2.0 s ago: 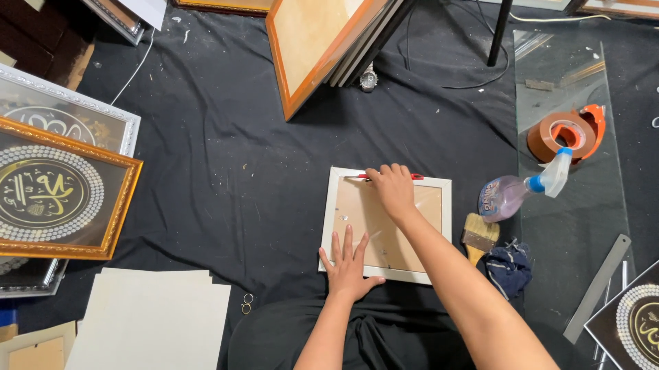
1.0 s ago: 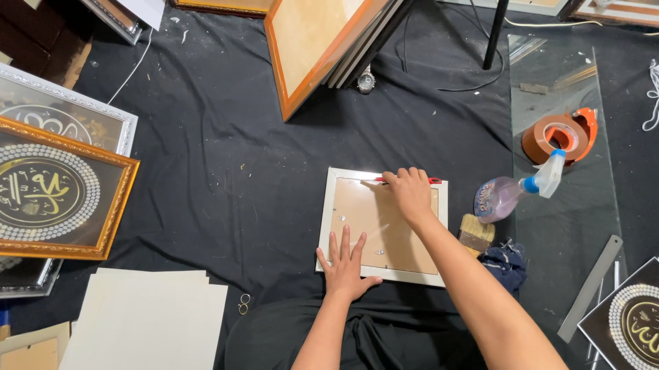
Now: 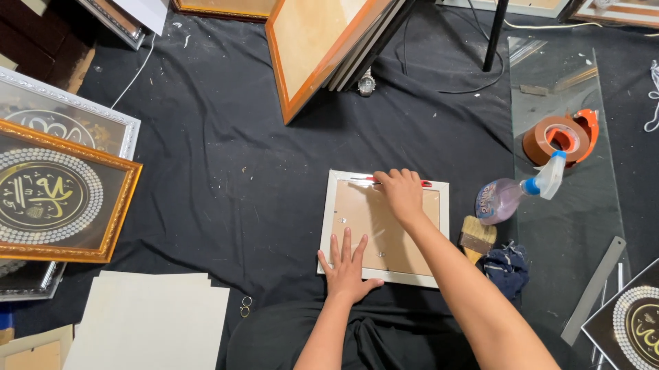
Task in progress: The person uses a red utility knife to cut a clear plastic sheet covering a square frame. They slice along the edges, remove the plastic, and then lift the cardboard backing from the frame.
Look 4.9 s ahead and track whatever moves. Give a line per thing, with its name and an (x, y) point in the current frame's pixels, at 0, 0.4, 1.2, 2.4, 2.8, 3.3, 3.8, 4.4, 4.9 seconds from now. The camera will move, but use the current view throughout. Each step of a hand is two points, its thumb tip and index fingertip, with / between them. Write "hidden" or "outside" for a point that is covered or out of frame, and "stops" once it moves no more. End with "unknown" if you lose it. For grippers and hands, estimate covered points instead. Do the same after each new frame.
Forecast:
red utility knife: (395, 181) (385, 181) (422, 185) (419, 184) (417, 185) (429, 184) (421, 186) (425, 183) (432, 185)
right hand: (379, 188)/(376, 178) (370, 186)/(367, 178) (406, 192)/(404, 182) (402, 191)/(401, 182) (403, 191)/(400, 183) (412, 192)/(412, 183) (405, 193)/(403, 183) (411, 192)/(409, 183) (419, 191)/(414, 182)

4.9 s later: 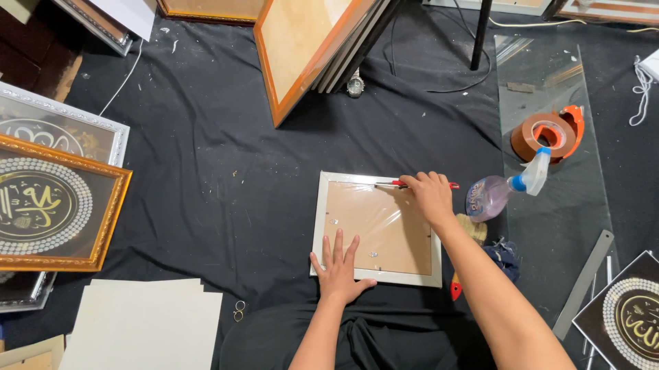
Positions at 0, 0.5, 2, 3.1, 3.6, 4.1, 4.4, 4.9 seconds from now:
red utility knife: (421, 184) (422, 186) (426, 184) (423, 185) (432, 185) (453, 185) (460, 185) (464, 183)
right hand: (409, 190)/(403, 182) (409, 191)/(404, 184) (408, 191)/(408, 182) (408, 191)/(406, 182) (418, 192)/(415, 183) (436, 193)/(436, 183) (440, 193)/(441, 183) (447, 193)/(446, 183)

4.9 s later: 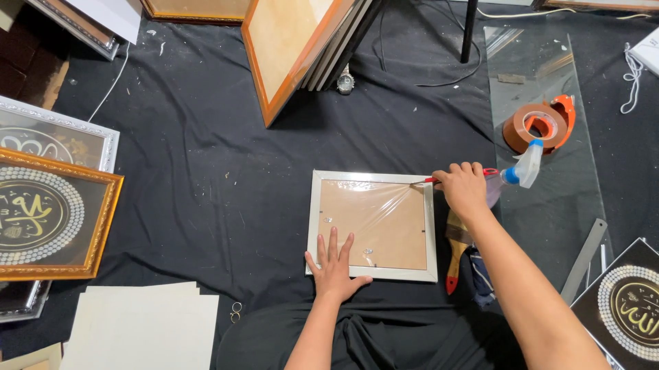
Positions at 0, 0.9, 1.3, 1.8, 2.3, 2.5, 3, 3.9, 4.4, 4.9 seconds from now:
red utility knife: (456, 177) (425, 232) (437, 200) (442, 193) (443, 193) (449, 194) (451, 193) (423, 222) (416, 221) (417, 218)
white picture frame with cardboard backing: (372, 225) (362, 224) (351, 228) stops
left hand: (370, 280)/(351, 234) (331, 241)/(303, 228) (373, 267)/(350, 228) stops
right hand: (439, 188)/(438, 178) (422, 215)/(428, 218) (419, 201)/(421, 193) (423, 197)/(424, 190) (424, 198)/(425, 189) (428, 199)/(429, 190) (431, 199)/(431, 191) (415, 220)/(421, 220) (410, 221)/(417, 222) (409, 217)/(416, 216)

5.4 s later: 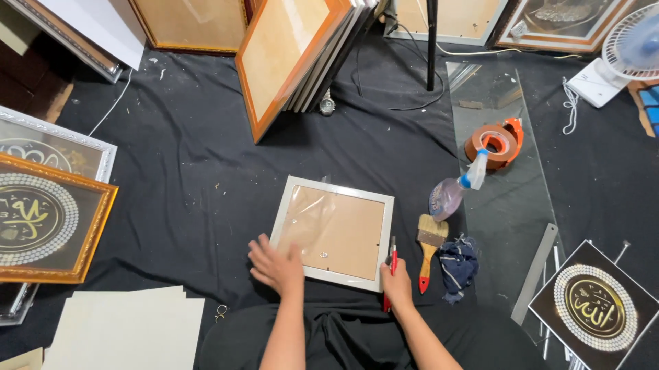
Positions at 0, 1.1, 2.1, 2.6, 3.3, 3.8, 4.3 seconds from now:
red utility knife: (391, 271) (406, 258) (397, 282) (391, 276) (375, 267) (370, 257) (374, 259)
white picture frame with cardboard backing: (333, 232) (348, 233) stops
clear plastic sheet: (307, 219) (248, 223) stops
left hand: (294, 246)/(262, 237) (266, 258)/(265, 257) (339, 282)/(328, 261) (347, 287)/(333, 263) (345, 282)/(340, 266) stops
right hand: (385, 264)/(388, 266) (400, 255)/(400, 262) (389, 280)/(390, 267) (383, 274)/(378, 264) (369, 265)/(372, 263) (365, 263)/(367, 256) (373, 266)/(365, 260)

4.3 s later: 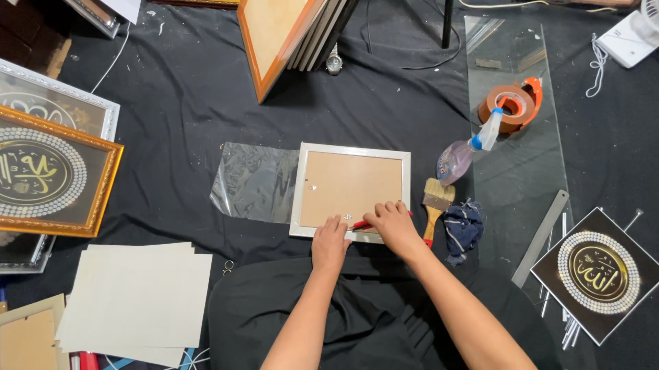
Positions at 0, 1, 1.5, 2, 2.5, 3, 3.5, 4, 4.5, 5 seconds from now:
red utility knife: (379, 220) (371, 237) (388, 226) (391, 229) (388, 220) (381, 218) (404, 217) (415, 216) (371, 219) (367, 173)
left hand: (351, 242)/(346, 227) (350, 242)/(346, 226) (349, 242)/(345, 222) (363, 240)/(347, 209) (362, 236)/(344, 207) (362, 235)/(343, 207) (362, 234)/(343, 206) (362, 234)/(343, 206) (364, 238)/(344, 200) (365, 235)/(342, 199)
right hand: (378, 226)/(369, 220) (380, 247)/(366, 238) (386, 236)/(386, 222) (384, 225)/(399, 211) (381, 218)/(398, 208) (382, 208)/(395, 206) (402, 202)/(401, 204) (415, 201)/(412, 206) (362, 214)/(373, 211) (367, 176)/(370, 164)

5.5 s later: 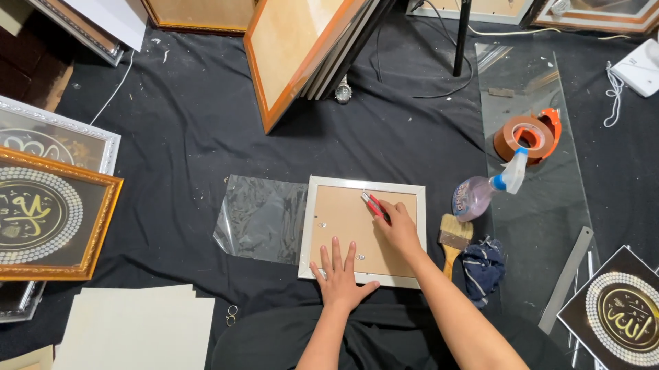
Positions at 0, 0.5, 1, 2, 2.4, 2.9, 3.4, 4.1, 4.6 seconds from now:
red utility knife: (378, 210) (379, 208) (393, 195) (391, 177) (379, 216) (342, 230) (335, 227) stops
left hand: (378, 282)/(352, 241) (378, 283)/(352, 243) (378, 284)/(351, 243) (378, 284)/(351, 242) (374, 287)/(350, 244) (318, 255)/(295, 236) (319, 256)/(300, 240) stops
right hand: (378, 216)/(379, 201) (376, 214)/(384, 208) (401, 200)/(393, 200) (390, 177)/(390, 184) (374, 219)/(379, 216) (335, 239)/(338, 221) (332, 237)/(332, 219) (340, 233)/(345, 216) (331, 230)/(335, 221)

